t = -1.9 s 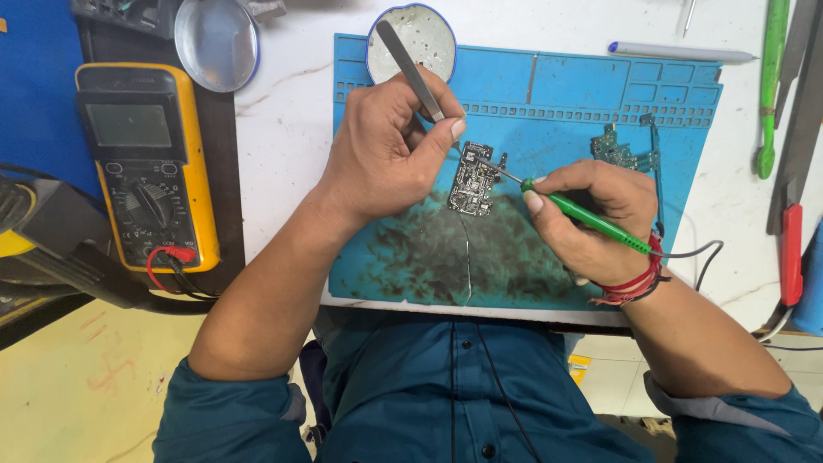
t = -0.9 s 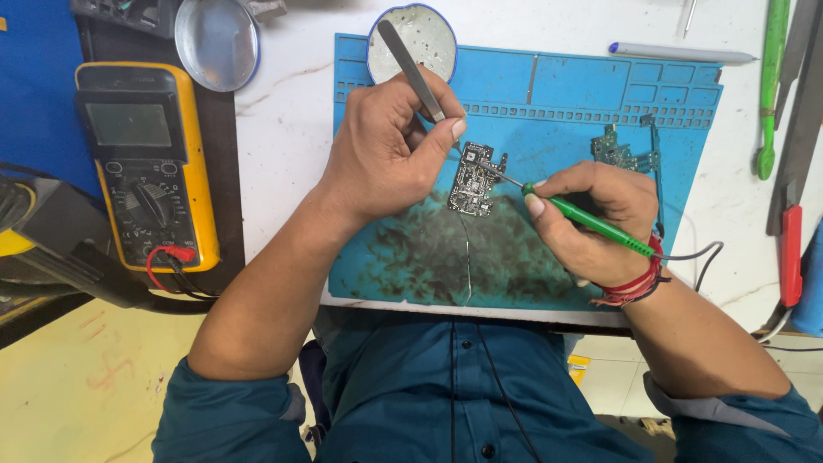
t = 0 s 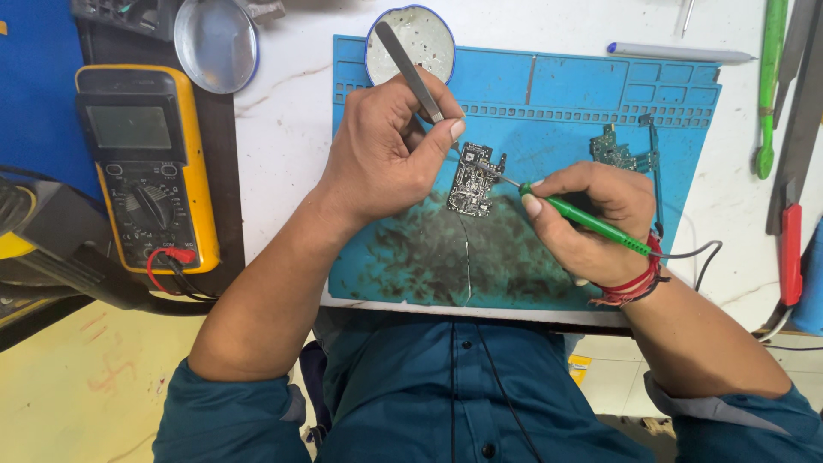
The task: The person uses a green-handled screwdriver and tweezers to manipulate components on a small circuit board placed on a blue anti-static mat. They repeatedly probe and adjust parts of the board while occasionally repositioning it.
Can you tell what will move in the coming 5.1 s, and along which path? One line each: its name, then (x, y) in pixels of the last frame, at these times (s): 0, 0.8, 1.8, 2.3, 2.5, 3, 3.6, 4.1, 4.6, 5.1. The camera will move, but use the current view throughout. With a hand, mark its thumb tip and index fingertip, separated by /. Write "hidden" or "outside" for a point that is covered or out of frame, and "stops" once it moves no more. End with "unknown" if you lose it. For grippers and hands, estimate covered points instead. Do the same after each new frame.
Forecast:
green-handled soldering iron: (564, 210) (564, 206) (561, 210) (551, 161) (543, 157) (544, 155) (565, 150) (567, 206) (563, 210) (563, 211)
small black circuit board: (473, 180) (473, 180) (473, 180) (473, 180) (477, 170) (486, 153) (490, 158) stops
right hand: (533, 197)/(540, 192) (531, 196)/(538, 187) (528, 199)/(535, 190) (496, 214)/(529, 156) (492, 204)/(522, 140) (505, 191)/(520, 141) (521, 189)/(556, 128) (537, 193)/(545, 185) (531, 197)/(541, 192) (532, 198)/(541, 193)

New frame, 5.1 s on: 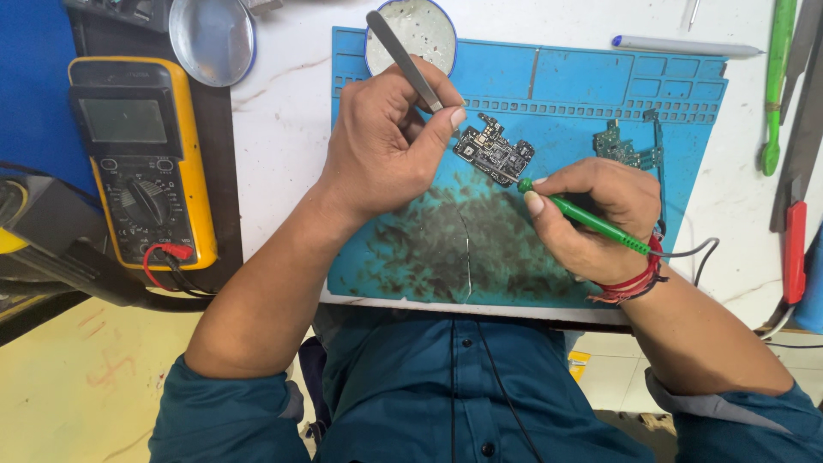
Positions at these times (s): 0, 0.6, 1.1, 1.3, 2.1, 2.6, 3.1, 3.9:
metal tweezers: (417, 77) (419, 79) (419, 77) (420, 77) (419, 77) (413, 69) (384, 170) (388, 184)
left hand: (454, 110)/(453, 111) (454, 112)/(454, 114) (454, 112)/(452, 114) (454, 112)/(451, 113) (453, 111)/(452, 114) (452, 109)/(448, 99) (403, 162)/(391, 155) unknown

